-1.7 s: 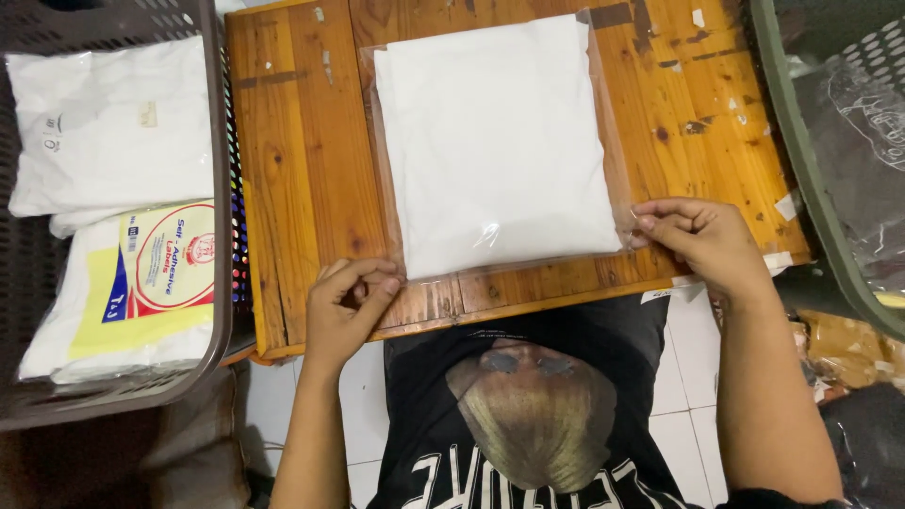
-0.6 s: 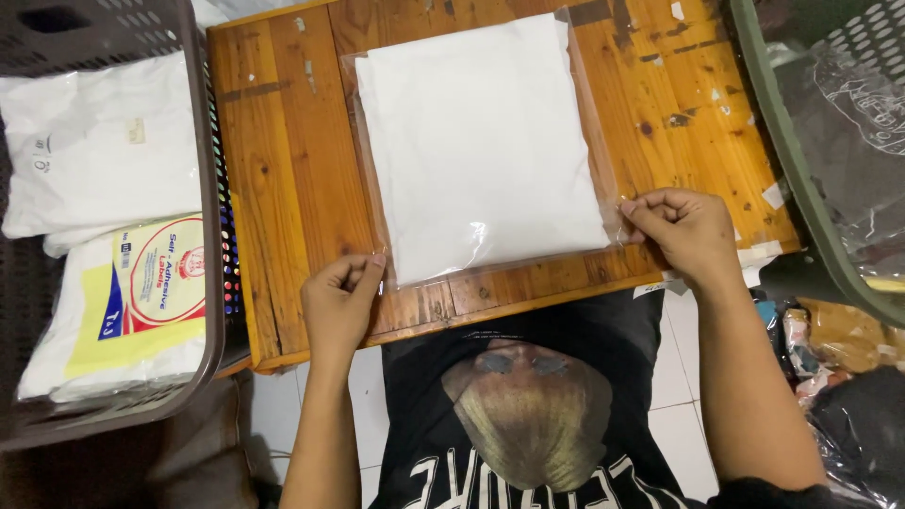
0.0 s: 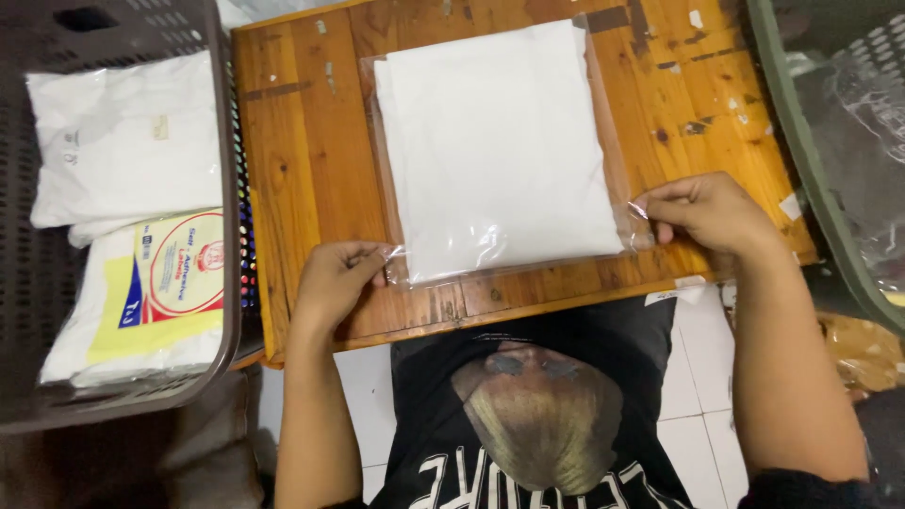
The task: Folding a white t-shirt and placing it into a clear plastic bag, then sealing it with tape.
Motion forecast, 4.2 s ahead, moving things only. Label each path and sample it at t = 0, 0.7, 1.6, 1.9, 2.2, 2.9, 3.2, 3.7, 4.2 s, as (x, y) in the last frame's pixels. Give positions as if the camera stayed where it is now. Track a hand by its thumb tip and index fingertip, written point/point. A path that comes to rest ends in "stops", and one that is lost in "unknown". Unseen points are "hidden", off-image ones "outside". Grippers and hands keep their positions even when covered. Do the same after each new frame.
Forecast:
left hand: (386, 250)/(396, 254) (395, 250)/(396, 267) (397, 243)/(402, 249) (389, 247)/(391, 265) (387, 253)/(398, 258) (406, 253)/(397, 268) (404, 247)/(400, 267) (414, 246)/(396, 269) (404, 235)/(382, 281)
right hand: (644, 204)/(633, 206) (640, 209)/(630, 214) (644, 209)/(635, 212) (646, 207)/(637, 210) (652, 195)/(642, 210) (625, 209)/(637, 219) (637, 212)/(629, 215) (613, 215)/(637, 230) (654, 172)/(644, 221)

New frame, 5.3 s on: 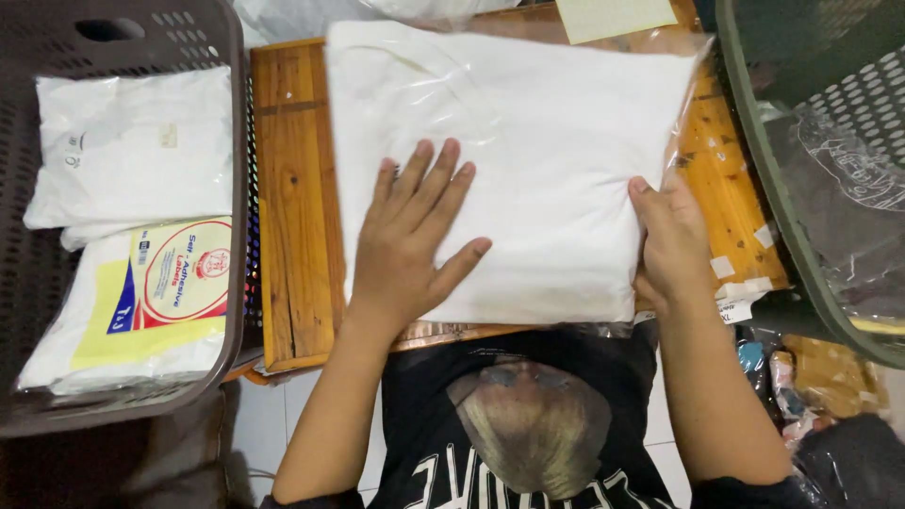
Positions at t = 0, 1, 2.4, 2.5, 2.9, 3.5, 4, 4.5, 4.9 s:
folded white t-shirt in clear plastic bag: (509, 181) (505, 234) stops
left hand: (495, 236)/(474, 165) (496, 188)/(483, 138) (489, 183)/(472, 144) (489, 183)/(472, 143) (488, 183)/(472, 147) (482, 157)/(462, 121) (427, 162)/(416, 141) (503, 252)/(492, 190) (504, 300)/(489, 245)
right hand: (638, 180)/(634, 162) (520, 176)/(516, 130) (512, 177)/(496, 142) (513, 176)/(497, 143) (514, 176)/(496, 146) (531, 160)/(513, 108) (568, 147)/(568, 123) (562, 241)/(552, 190) (560, 281)/(558, 233)

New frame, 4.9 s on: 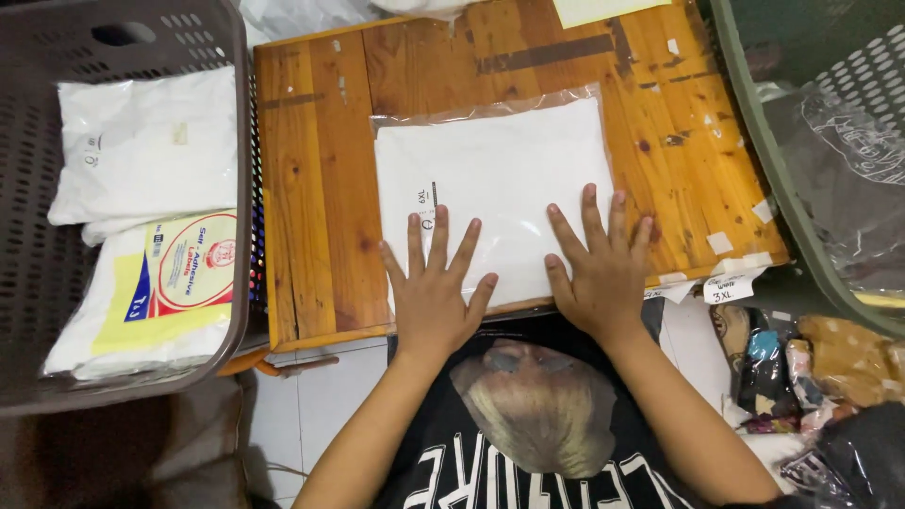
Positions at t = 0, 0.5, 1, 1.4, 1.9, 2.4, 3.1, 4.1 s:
left hand: (494, 275)/(478, 222) (494, 274)/(476, 218) (493, 274)/(471, 218) (473, 253)/(425, 192) (481, 159)/(445, 118) (442, 163)/(404, 101) (476, 247)/(414, 196) (432, 202)/(418, 177)
right hand: (550, 256)/(546, 208) (547, 254)/(548, 206) (546, 256)/(548, 207) (568, 221)/(575, 169) (527, 125)/(528, 100) (547, 130)/(556, 67) (575, 214)/(578, 165) (560, 100)/(551, 80)

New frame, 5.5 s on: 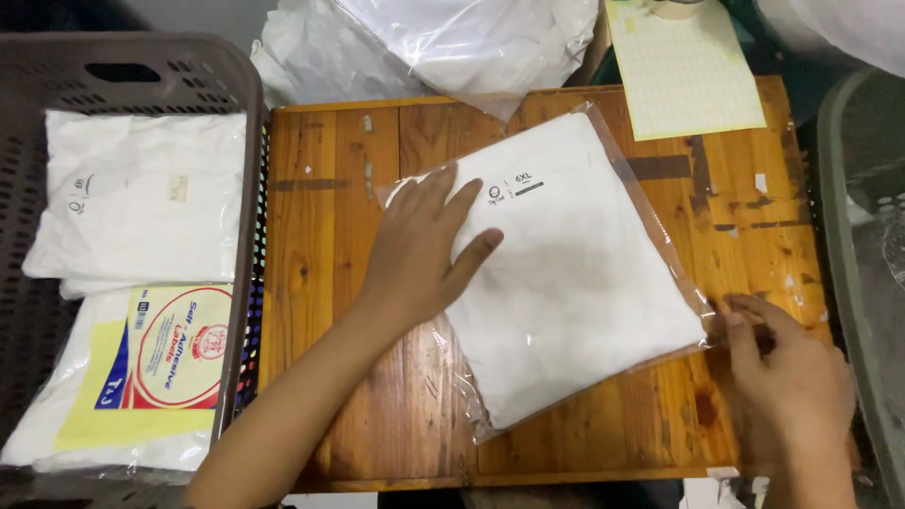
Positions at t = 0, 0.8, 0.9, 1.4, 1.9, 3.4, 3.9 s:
folded white t-shirt in clear plastic bag: (544, 266) (524, 291) (526, 289) (522, 288) (409, 251) (422, 245) (422, 245)
roll of beige masking tape: hidden outside outside outside outside (595, 237) (605, 240)
small black thread snips: hidden outside outside outside outside (618, 270) (690, 229)
left hand: (496, 234)/(476, 183) (490, 253)/(469, 191) (468, 244)/(458, 187) (409, 224)/(383, 177) (430, 246)/(412, 183) (553, 310)/(558, 222) (564, 289)/(588, 198)
right hand: (736, 313)/(736, 305) (599, 327)/(585, 270) (605, 325)/(590, 268) (574, 410)/(558, 317) (471, 291)/(436, 240) (606, 275)/(615, 274) (649, 233)/(669, 232)

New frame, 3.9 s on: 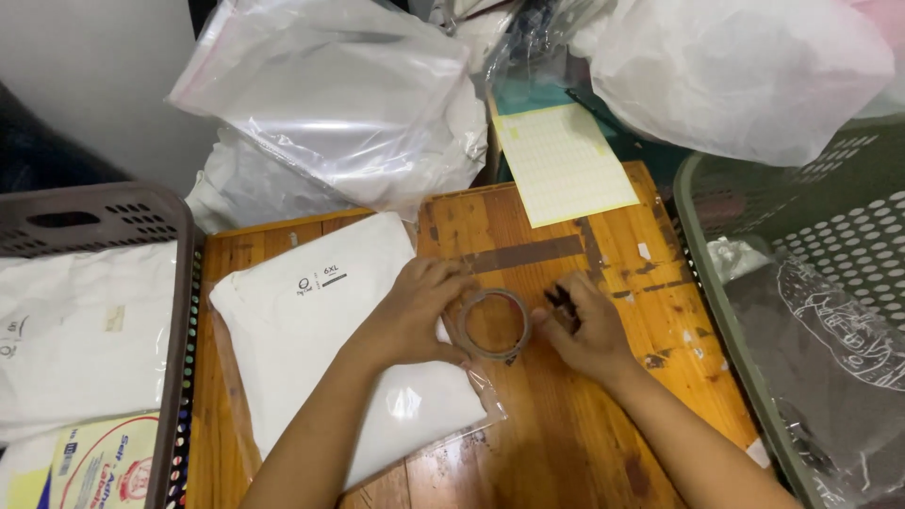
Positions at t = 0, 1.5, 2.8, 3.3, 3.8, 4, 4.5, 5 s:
roll of beige masking tape: (493, 324) (492, 327) (480, 357) (487, 361) (496, 374) stops
small black thread snips: (563, 304) (536, 388) (534, 383) (545, 344) (534, 339) (529, 346) (522, 352) (519, 352)
left hand: (467, 374)/(477, 287) (462, 291)/(459, 300) (462, 292)/(445, 291) (492, 343)/(462, 267) (513, 379)/(507, 296) (515, 389)/(512, 276) (519, 390)/(511, 265) (517, 388)/(504, 263)
right hand: (533, 311)/(553, 307) (503, 370)/(535, 385) (494, 376)/(538, 391) (552, 340)/(545, 358) (542, 319)/(563, 360) (540, 321)/(566, 362) (535, 327)/(555, 362) (533, 324)/(549, 356)

